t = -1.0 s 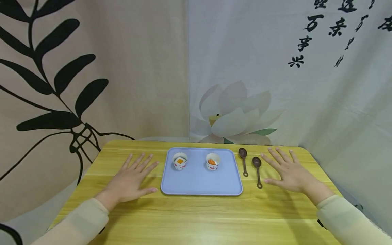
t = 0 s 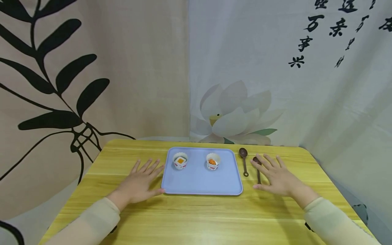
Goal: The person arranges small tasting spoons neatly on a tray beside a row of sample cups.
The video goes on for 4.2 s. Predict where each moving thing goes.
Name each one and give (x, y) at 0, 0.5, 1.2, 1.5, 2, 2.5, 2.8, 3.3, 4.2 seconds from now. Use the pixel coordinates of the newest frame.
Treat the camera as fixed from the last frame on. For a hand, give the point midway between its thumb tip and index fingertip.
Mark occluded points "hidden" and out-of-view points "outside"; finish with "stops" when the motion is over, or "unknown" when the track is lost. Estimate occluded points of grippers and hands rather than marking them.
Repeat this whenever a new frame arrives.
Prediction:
right hand: (248, 173) (242, 176) (234, 179) (232, 179) unknown

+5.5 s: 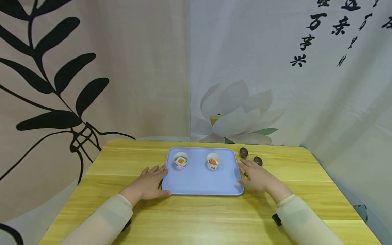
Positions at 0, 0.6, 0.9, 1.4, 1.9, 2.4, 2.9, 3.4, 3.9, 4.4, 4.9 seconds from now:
right hand: (234, 171) (240, 163) (243, 164) (250, 166) (256, 170) (257, 170) (257, 171) (256, 172) stops

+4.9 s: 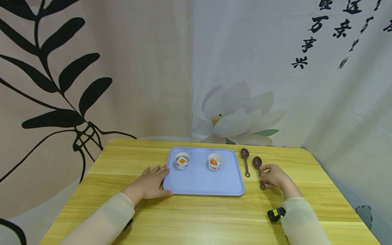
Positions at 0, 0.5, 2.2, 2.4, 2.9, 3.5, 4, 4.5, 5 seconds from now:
dark brown tasting spoon: (259, 171) (261, 169) (250, 161) (248, 161) (239, 159) (229, 159) (223, 158) (216, 159) (209, 160)
right hand: (256, 175) (257, 172) (246, 163) (244, 163) (235, 161) (226, 162) (219, 161) (212, 162) (205, 164)

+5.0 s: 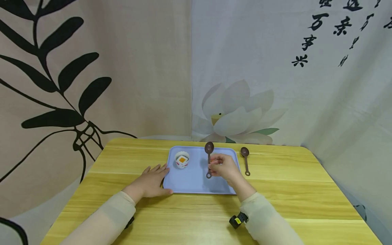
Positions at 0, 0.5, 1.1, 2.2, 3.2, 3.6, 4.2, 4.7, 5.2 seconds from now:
dark brown tasting spoon: (209, 159) (204, 161) (199, 165) (198, 169) stops
right hand: (205, 163) (200, 164) (196, 168) (195, 171) (194, 172) (195, 172) (196, 171) (199, 169) (206, 167)

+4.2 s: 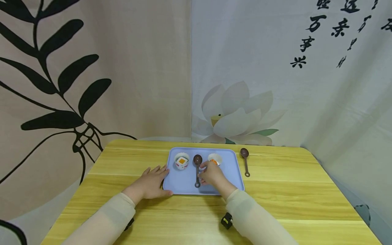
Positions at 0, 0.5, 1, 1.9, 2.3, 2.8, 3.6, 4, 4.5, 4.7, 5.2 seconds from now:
right hand: (196, 172) (199, 170) (205, 168) (222, 163) (229, 161) (237, 160) (241, 158) (242, 157) (243, 159) stops

